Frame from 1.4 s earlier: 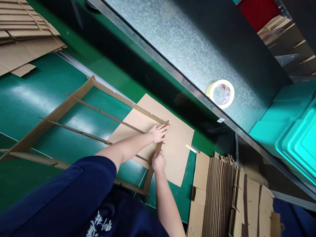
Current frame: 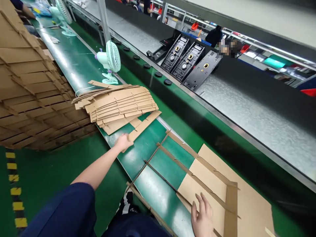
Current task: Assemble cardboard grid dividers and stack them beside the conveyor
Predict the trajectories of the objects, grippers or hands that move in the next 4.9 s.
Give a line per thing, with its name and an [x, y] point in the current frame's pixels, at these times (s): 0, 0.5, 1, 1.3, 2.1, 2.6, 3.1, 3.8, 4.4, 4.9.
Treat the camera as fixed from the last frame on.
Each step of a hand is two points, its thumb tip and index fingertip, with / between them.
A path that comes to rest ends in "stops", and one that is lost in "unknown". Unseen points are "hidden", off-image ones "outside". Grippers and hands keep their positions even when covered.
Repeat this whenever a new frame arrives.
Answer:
cardboard grid divider: [185, 184] [185, 184] [183, 186] [184, 187] [183, 187] [184, 190] [183, 190] [183, 190] [183, 189] [187, 193]
short slotted cardboard strip: [143, 126] [199, 165] [226, 224] [221, 216] [210, 213] [212, 215] [211, 216] [212, 217] [213, 210] [210, 216]
left hand: [132, 142]/[129, 136] [168, 201]/[170, 181] [166, 202]/[170, 185] [166, 201]/[170, 185] [165, 201]/[170, 185] stops
right hand: [194, 203]/[195, 196] [178, 186]/[177, 178] outside [212, 236]/[211, 236] [204, 234]/[205, 234] [213, 205]/[218, 192] [212, 208]/[218, 192] [212, 200]/[220, 193] [203, 229]/[210, 216] [214, 177]/[220, 173]

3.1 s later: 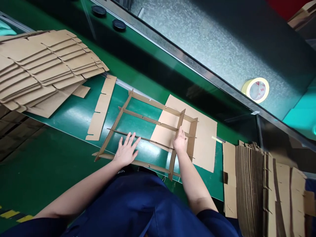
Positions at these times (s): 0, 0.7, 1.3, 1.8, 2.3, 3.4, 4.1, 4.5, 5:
short slotted cardboard strip: [176, 144] [176, 144] [176, 139] [176, 144] [174, 143] hidden [173, 137] stops
short slotted cardboard strip: [102, 108] [102, 108] [102, 108] [102, 108] [102, 108] [173, 138] [162, 135] [160, 135] [159, 137]
right hand: [178, 139]/[182, 127] [177, 134]/[182, 127] [171, 153]/[176, 144] [178, 117]/[184, 113] [175, 122]/[177, 118] [168, 144]/[168, 142] [160, 144]/[162, 142] [158, 142]/[160, 143] [161, 132]/[165, 128]

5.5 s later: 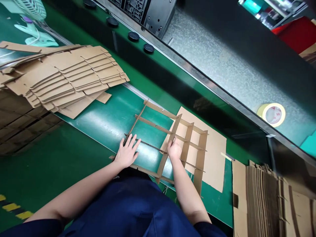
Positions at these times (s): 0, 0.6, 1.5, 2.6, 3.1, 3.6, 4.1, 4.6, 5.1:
cardboard grid divider: [165, 146] [171, 151] [155, 141] [155, 141] [155, 141] [155, 141] [156, 139] [154, 140] [153, 139]
short slotted cardboard strip: hidden hidden hidden [95, 122] [114, 174] [170, 146] [155, 137] [153, 139] [150, 140]
left hand: [139, 152]/[141, 140] [138, 150]/[141, 138] [91, 100]/[93, 94] [104, 135]/[109, 135] [92, 180]/[88, 191] [132, 147]/[139, 136] [131, 157]/[136, 144] stops
right hand: [171, 141]/[175, 137] [165, 144]/[170, 135] [142, 153]/[147, 147] [143, 147]/[157, 126] [142, 165]/[156, 142] [164, 157]/[166, 159] [152, 143]/[154, 144] [151, 142]/[154, 142] [149, 137]/[156, 135]

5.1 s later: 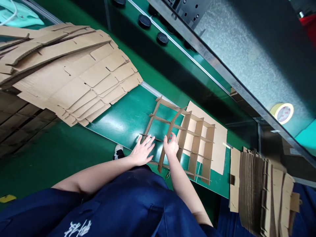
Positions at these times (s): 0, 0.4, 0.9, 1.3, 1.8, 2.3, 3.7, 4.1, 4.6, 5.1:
right hand: [167, 135]/[172, 132] [173, 120]/[177, 116] [173, 122]/[176, 115] [175, 124]/[178, 115] [176, 115]/[176, 116] [175, 115]/[175, 116] [174, 120]/[175, 117] [173, 121]/[174, 117] [172, 121]/[173, 117] [166, 136]/[168, 129]

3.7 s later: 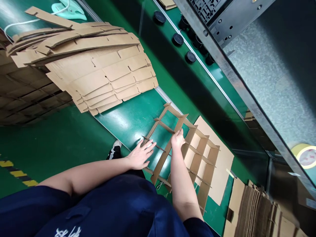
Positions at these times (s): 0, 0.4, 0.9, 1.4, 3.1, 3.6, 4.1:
cardboard grid divider: [178, 153] [177, 153] [177, 153] [178, 152] [181, 158] [104, 120] hidden
slotted cardboard end strip: [208, 176] [208, 176] [208, 176] [208, 176] [250, 208] hidden hidden
short slotted cardboard strip: [197, 163] [197, 163] [197, 163] [197, 163] [234, 197] hidden hidden
short slotted cardboard strip: [187, 145] [187, 145] [187, 145] [187, 145] [219, 184] hidden hidden
short slotted cardboard strip: [168, 149] [167, 149] [166, 149] [167, 146] [165, 145] [8, 135] hidden
left hand: [150, 163]/[154, 151] [150, 162]/[154, 151] [149, 163]/[154, 152] [149, 162]/[153, 152] [146, 138]/[148, 133] outside unknown
right hand: [179, 132]/[181, 128] [178, 132]/[180, 128] [177, 132]/[179, 128] [167, 145]/[172, 140] [206, 183]/[204, 181] unknown

